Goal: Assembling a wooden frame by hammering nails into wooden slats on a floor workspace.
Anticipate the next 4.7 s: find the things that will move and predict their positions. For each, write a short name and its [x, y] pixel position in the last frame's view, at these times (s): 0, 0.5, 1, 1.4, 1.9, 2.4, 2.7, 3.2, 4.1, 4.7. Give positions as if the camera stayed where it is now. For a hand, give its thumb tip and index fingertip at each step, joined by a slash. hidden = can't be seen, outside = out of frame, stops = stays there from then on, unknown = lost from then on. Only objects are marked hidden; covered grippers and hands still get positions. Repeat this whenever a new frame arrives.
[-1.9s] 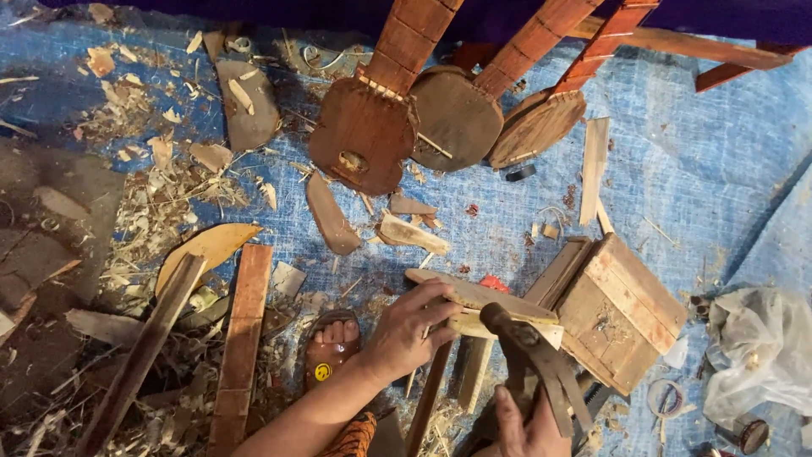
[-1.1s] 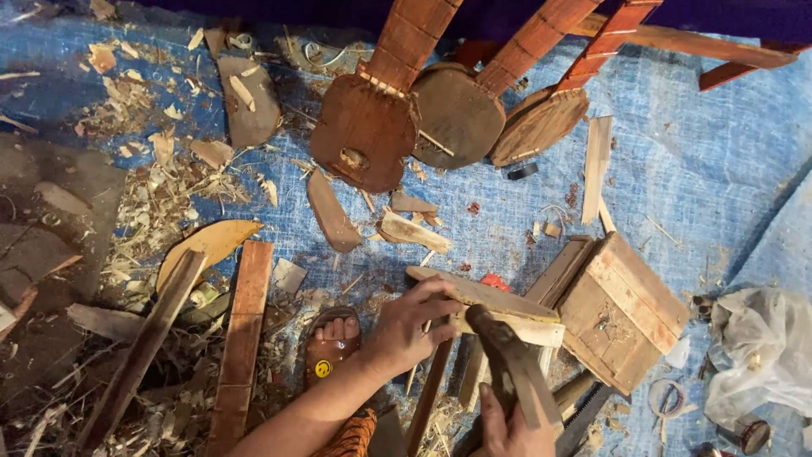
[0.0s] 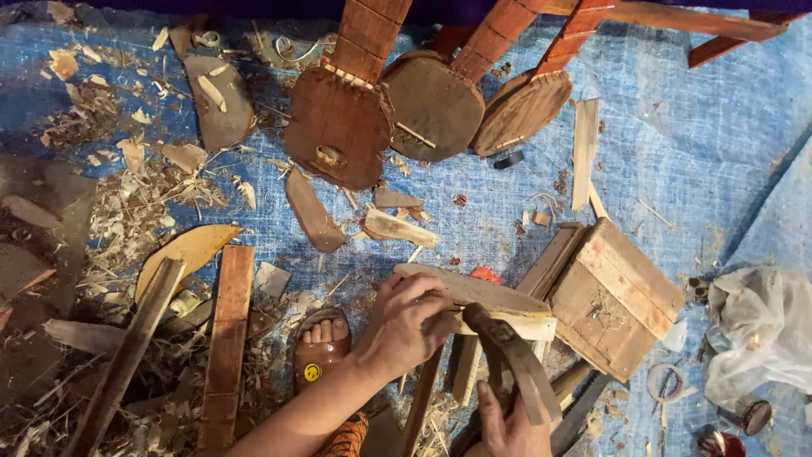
claw hammer: [510, 355] [508, 356] [517, 358] [517, 352] [497, 335] [511, 343] [524, 345] [518, 347] [522, 346] [527, 345]
left hand: [461, 318]/[454, 307] [455, 312]/[447, 304] [448, 310]/[445, 319] [441, 309]/[441, 314] [443, 306]/[449, 310] [447, 312]/[447, 306] [454, 340]/[457, 299] [450, 330]/[454, 310] [439, 329]/[451, 295] [445, 326]/[446, 310]
right hand: [483, 383]/[502, 345] [483, 386]/[502, 348] [487, 388]/[506, 341] [490, 391]/[507, 354] [485, 378]/[495, 333] [488, 380]/[498, 333] [501, 381]/[517, 337] [494, 385]/[514, 343] [498, 384]/[519, 339] [501, 388]/[525, 353]

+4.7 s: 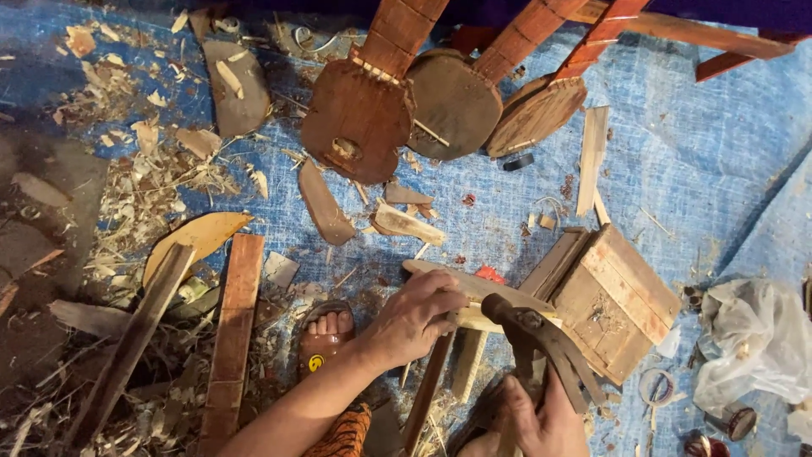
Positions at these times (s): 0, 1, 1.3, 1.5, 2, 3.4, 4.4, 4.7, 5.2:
claw hammer: [537, 345] [533, 353] [526, 350] [505, 343] [516, 345] [519, 351] [519, 351] [523, 353] [494, 353]
left hand: [459, 322]/[462, 306] [456, 328]/[463, 304] [448, 326]/[458, 304] [444, 325]/[461, 304] [456, 324]/[466, 294] [456, 327]/[456, 300] [445, 325]/[451, 303] [447, 331]/[447, 285] [446, 323]/[453, 285]
right hand: [510, 387]/[534, 354] [497, 382]/[518, 341] [494, 379]/[508, 335] [487, 379]/[499, 344] [495, 380]/[516, 343] [489, 382]/[496, 330] [487, 380]/[497, 331] [489, 383]/[515, 344] [475, 375]/[471, 329]

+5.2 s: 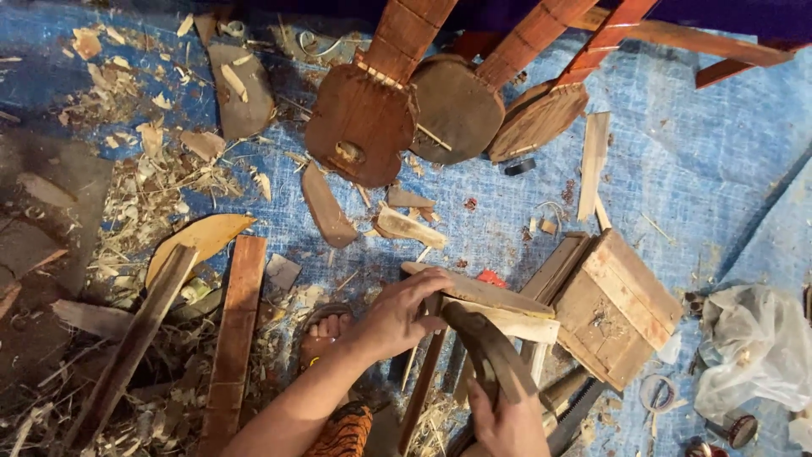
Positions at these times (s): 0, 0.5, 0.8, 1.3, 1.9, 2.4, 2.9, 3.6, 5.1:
claw hammer: [490, 352] [520, 349] [529, 353] [509, 347] [528, 356] [520, 342] [486, 333] stops
left hand: [442, 321]/[449, 283] [444, 320]/[451, 282] [433, 315]/[450, 301] [444, 320]/[450, 281] [440, 320]/[444, 268] [439, 318]/[440, 267] [444, 321]/[440, 264] [441, 327]/[441, 272] [443, 327]/[438, 261]
right hand: [471, 374]/[467, 328] [492, 389]/[511, 348] [504, 393]/[525, 360] [486, 383]/[508, 342] [488, 389]/[513, 345] [492, 381]/[512, 343] [474, 369]/[484, 322] [473, 380]/[484, 369] [476, 382]/[483, 338]

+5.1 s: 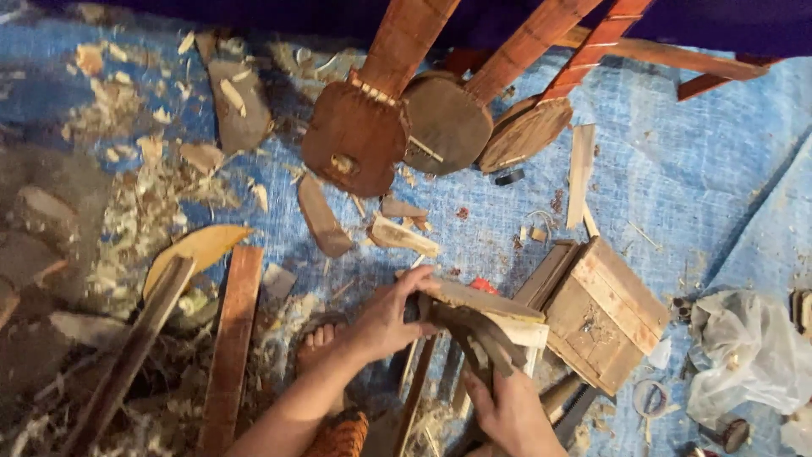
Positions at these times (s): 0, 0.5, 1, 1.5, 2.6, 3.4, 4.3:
claw hammer: [480, 341] [504, 345] [554, 353] [523, 370] [514, 356] [495, 346] [511, 348]
left hand: [441, 332]/[435, 268] [443, 333]/[439, 270] [448, 351]/[430, 301] [456, 333]/[434, 315] [453, 318]/[451, 295] [442, 324]/[446, 285] [436, 323]/[443, 280]
right hand: [475, 385]/[480, 342] [488, 392]/[500, 342] [519, 422]/[546, 355] [497, 430]/[531, 388] [503, 417]/[528, 369] [493, 410]/[510, 375] [502, 409]/[523, 353]

